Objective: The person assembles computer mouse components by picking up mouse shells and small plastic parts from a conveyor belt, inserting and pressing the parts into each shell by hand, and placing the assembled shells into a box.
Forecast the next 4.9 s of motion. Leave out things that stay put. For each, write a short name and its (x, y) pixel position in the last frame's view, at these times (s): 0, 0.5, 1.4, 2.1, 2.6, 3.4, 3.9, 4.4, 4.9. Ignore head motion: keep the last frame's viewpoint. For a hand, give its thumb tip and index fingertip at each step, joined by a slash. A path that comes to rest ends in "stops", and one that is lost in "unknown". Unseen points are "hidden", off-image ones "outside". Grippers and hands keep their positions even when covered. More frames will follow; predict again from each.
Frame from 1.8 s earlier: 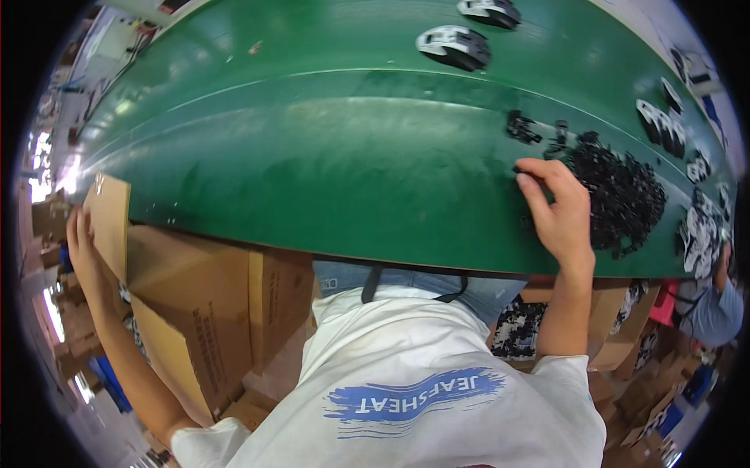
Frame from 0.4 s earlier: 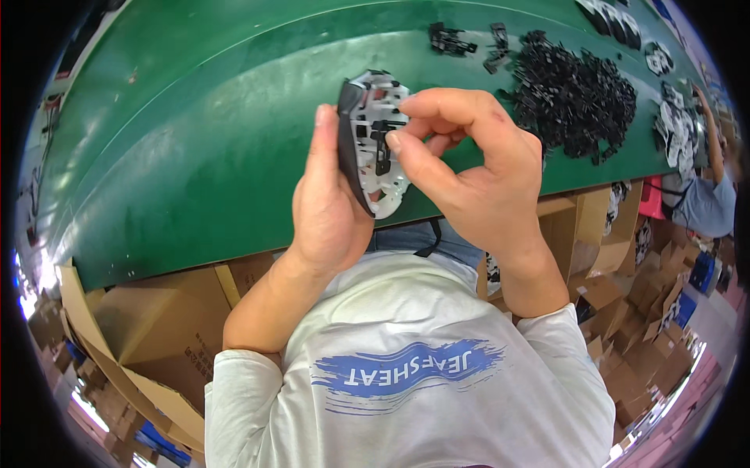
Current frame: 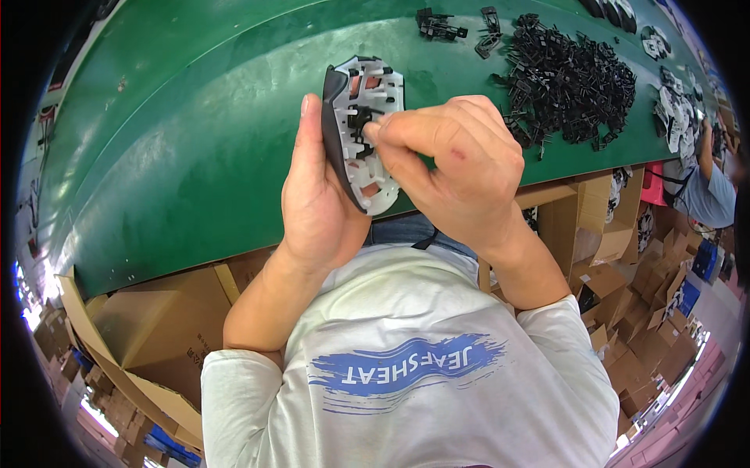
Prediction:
black and white mouse shell: (363, 135) (371, 145) (397, 142) (373, 139) (371, 137) (371, 132) (373, 141) (349, 126) (336, 128)
small black plastic clip: (363, 129) (372, 138) (400, 153) (372, 139) (371, 132) (370, 133) (372, 139) (349, 124) (336, 126)
left hand: (293, 113)/(366, 77) (315, 112)/(387, 94) (386, 178)/(369, 104) (361, 157)/(347, 118) (362, 155)/(358, 119) (353, 152)/(347, 110) (342, 125)/(365, 103) (286, 117)/(342, 98) (258, 117)/(339, 85)
right hand: (385, 134)/(397, 133) (386, 135)/(390, 122) (407, 146)/(419, 80) (384, 140)/(390, 89) (376, 155)/(397, 58) (379, 147)/(397, 65) (400, 171)/(398, 69) (443, 36)/(445, 9) (447, 30)/(440, 2)

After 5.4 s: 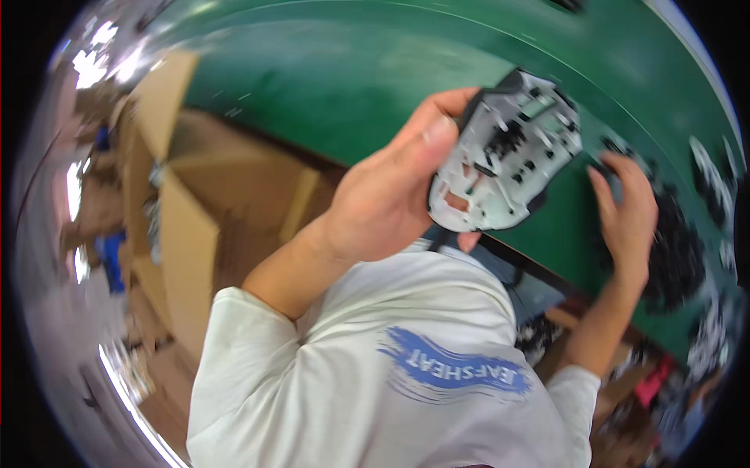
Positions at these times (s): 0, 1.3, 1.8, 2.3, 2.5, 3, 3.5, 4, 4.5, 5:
black and white mouse shell: (566, 5) (566, 5) (566, 5) outside (577, 1) (578, 157) (576, 179) (579, 184) (574, 195) (567, 196)
small black plastic clip: (628, 155) (628, 155) (628, 155) (628, 155) (619, 146) (578, 167) (576, 178) (574, 180) (572, 191) (580, 196)
left hand: (428, 109)/(490, 98) (153, 222)/(156, 227) outside outside outside (524, 91)/(582, 128) (541, 122)/(584, 151) (550, 125)/(589, 161) (538, 127)/(588, 162) (554, 213)/(574, 172)
right hand: (598, 172)/(610, 157) (617, 195)/(625, 183) (624, 181)/(629, 164) (629, 185)/(634, 174) (613, 153)/(622, 139) (583, 181)/(592, 172) (579, 185)/(588, 188) (577, 188)/(585, 194) (575, 214)/(589, 189) (587, 209)/(609, 175)

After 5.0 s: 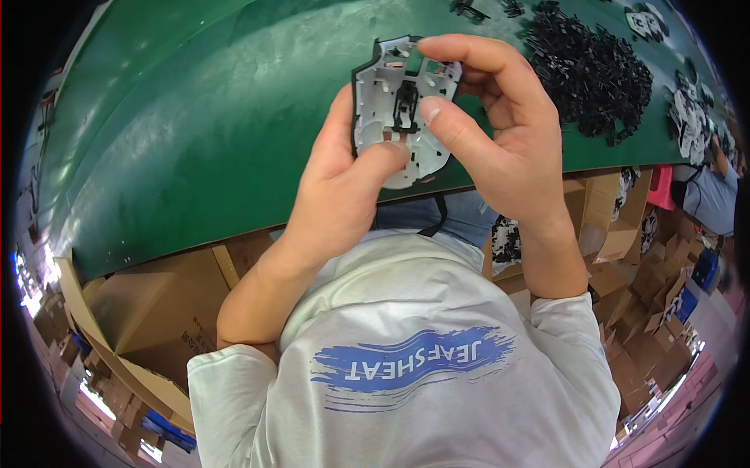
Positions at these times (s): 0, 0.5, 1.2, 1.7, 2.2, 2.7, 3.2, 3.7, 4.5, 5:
black and white mouse shell: (402, 112) (395, 101) (399, 100) (177, 295) (145, 368) hidden hidden hidden hidden hidden
black and white mouse shell: outside outside outside outside outside outside outside outside (390, 100) (383, 112)
small black plastic clip: (405, 106) (387, 103) (395, 99) (145, 332) hidden hidden hidden hidden hidden hidden
small black plastic clip: (469, 9) (469, 9) (469, 9) (489, 12) (485, 33) (408, 135) (429, 168) (413, 114) (388, 102) (381, 111)
left hand: (396, 146)/(394, 77) (380, 128)/(375, 84) (381, 124)/(368, 71) (157, 354)/(121, 274) (131, 367)/(131, 369) unknown
right hand: (436, 108)/(429, 49) (411, 118)/(413, 37) (415, 125)/(409, 39) (495, 17)/outside (481, 34)/(475, 23) (423, 142)/(425, 130) (435, 183)/(441, 172) (424, 118)/(443, 96) (409, 110)/(426, 106) (424, 122)/(426, 92)

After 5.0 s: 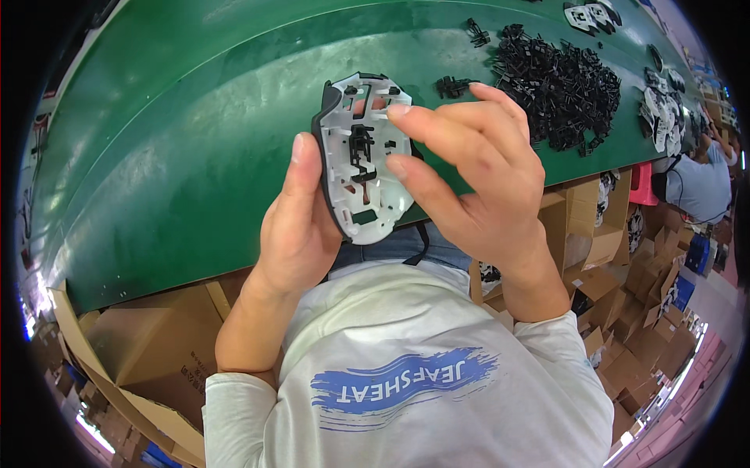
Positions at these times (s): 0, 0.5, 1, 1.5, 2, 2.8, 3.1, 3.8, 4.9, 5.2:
black and white mouse shell: (363, 158) (369, 167) (382, 151) (374, 139) (373, 145) (206, 253) (111, 390) hidden hidden hidden
small black plastic clip: (362, 152) (361, 163) (385, 149) (373, 140) (370, 147) (210, 247) (109, 388) hidden hidden hidden
small black plastic clip: hidden hidden hidden hidden hidden hidden (478, 72) (468, 70) (453, 76) (437, 79)
small black plastic clip: hidden hidden hidden hidden hidden hidden hidden hidden (434, 77) (407, 53)
left hand: (294, 132)/(371, 104) (309, 140)/(365, 108) (371, 181)/(372, 114) (361, 162)/(354, 117) (358, 163)/(346, 121) (197, 273)/(206, 195) (108, 444)/(86, 393) (85, 383)/(85, 381) (449, 89)/(440, 91) (423, 58)/(421, 47)
right hand: (401, 159)/(400, 133) (404, 178)/(383, 137) (410, 157)/(419, 85) (390, 165)/(404, 77) (391, 158)/(404, 83) (463, 92)/(460, 63) (459, 74)/(458, 56) (467, 74)/(465, 62) (470, 83)/(466, 57) (460, 84)/(456, 75)

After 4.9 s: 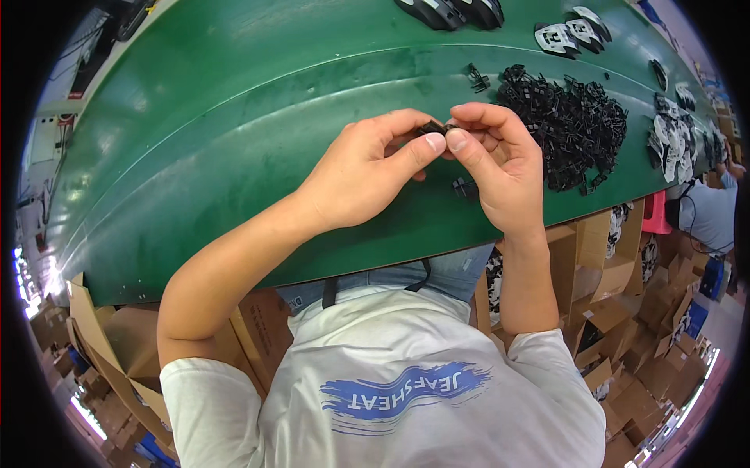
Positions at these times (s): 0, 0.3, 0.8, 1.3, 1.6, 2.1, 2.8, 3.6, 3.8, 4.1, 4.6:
black and white mouse shell: (430, 12) (430, 12) (436, 6) (340, 11) (324, 11) (343, 170) (390, 223) (351, 186) (375, 208) (382, 215) (402, 229)
small black plastic clip: (445, 130) (434, 130) (452, 175) (464, 186) (455, 172) (369, 180) (406, 164) (385, 222) (374, 188) (396, 203) (403, 216)
small black plastic clip: (429, 130) (407, 104) (420, 98) stops
left hand: (441, 142)/(437, 141) (422, 109)/(421, 96) (447, 8)/outside outside outside (284, 163)/(356, 92) (308, 235)/(343, 140) (297, 206)/(334, 122) (325, 228)/(358, 135) (335, 221)/(374, 147) (350, 209)/(401, 158)
right hand: (460, 137)/(459, 110) (455, 135)/(452, 125) (464, 172)/(475, 169) (472, 174)/(472, 159) (454, 169)/(455, 147) (384, 176)/(389, 146) (419, 151)/(420, 119) (401, 220)/(401, 209) (395, 187)/(404, 179) (412, 199)/(417, 193) (425, 214)/(423, 209)

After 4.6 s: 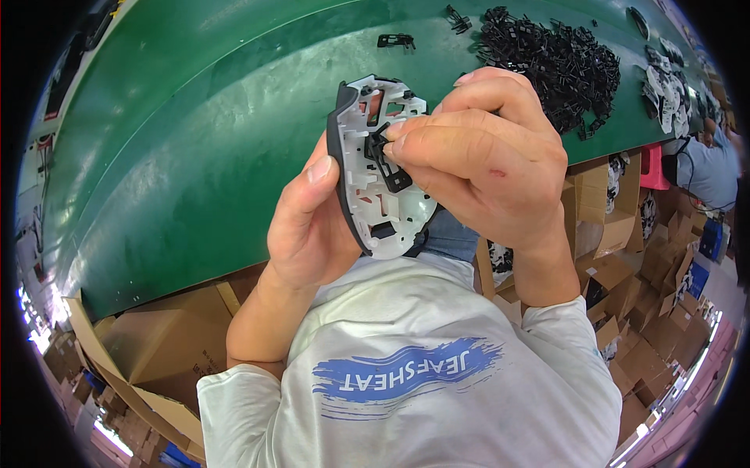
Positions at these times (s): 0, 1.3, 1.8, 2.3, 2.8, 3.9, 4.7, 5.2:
black and white mouse shell: (382, 166) (385, 147) (377, 149) (369, 136) (381, 124) (392, 120) (144, 364) (176, 409)
small black plastic clip: (386, 159) (388, 144) (375, 149) (368, 135) (380, 120) (388, 120) (140, 353) hidden
small black plastic clip: (396, 42) hidden hidden hidden hidden hidden (436, 30) (443, 49)
left hand: (320, 153)/(379, 98) (372, 167)/(366, 108) (368, 169)/(356, 114) (359, 157)/(348, 103) (372, 148)/(363, 105) (375, 139)/(370, 110) (147, 406)/(127, 368) (157, 412)/(166, 412)
right hand: (412, 156)/(408, 146) (402, 151)/(403, 71) (395, 165)/(391, 84) (380, 146)/(381, 66) (374, 151)/(379, 67) (394, 135)/(410, 61) (422, 33)/(416, 18) (444, 45)/(436, 37)

